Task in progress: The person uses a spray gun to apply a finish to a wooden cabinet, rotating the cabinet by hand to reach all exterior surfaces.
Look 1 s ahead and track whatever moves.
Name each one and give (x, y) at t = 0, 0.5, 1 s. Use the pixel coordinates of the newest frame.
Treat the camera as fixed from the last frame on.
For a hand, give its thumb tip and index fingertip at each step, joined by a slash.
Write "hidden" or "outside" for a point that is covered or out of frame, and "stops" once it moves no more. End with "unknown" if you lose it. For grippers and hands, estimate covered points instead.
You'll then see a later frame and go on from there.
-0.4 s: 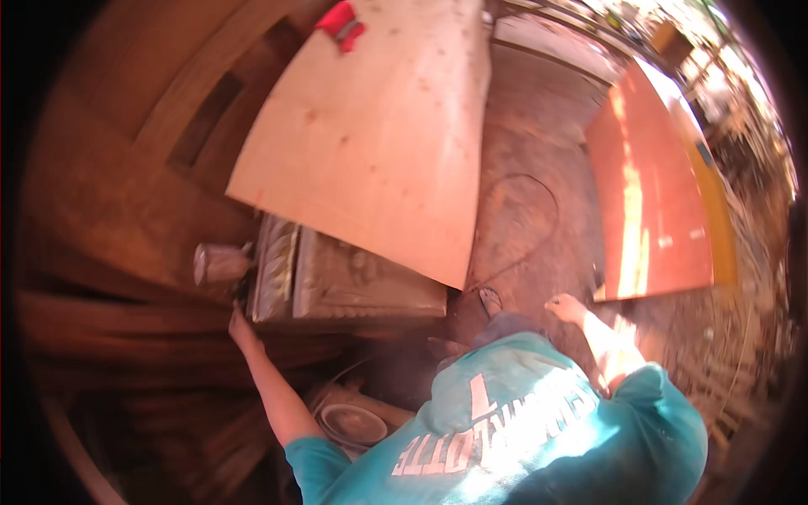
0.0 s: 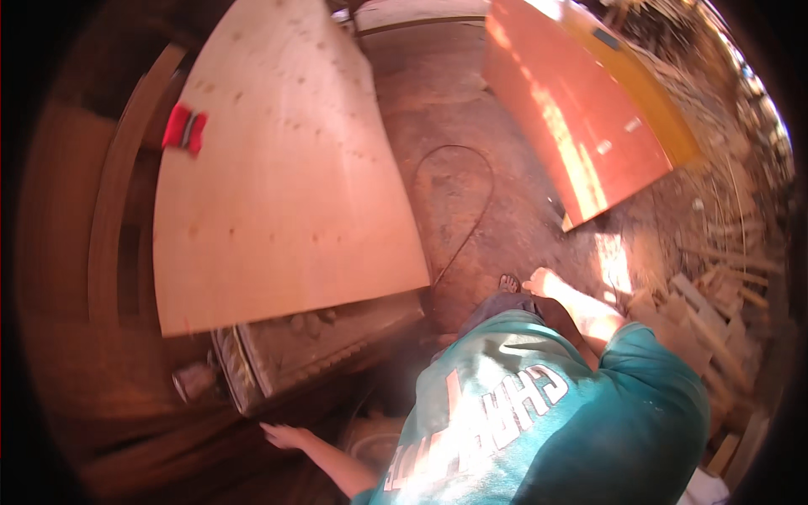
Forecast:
left hand: (268, 422)/(270, 422) (395, 331)/(392, 330) (492, 187)/(487, 186)
right hand: (521, 285)/(529, 289) (557, 278)/(560, 282) (561, 366)/(557, 369)

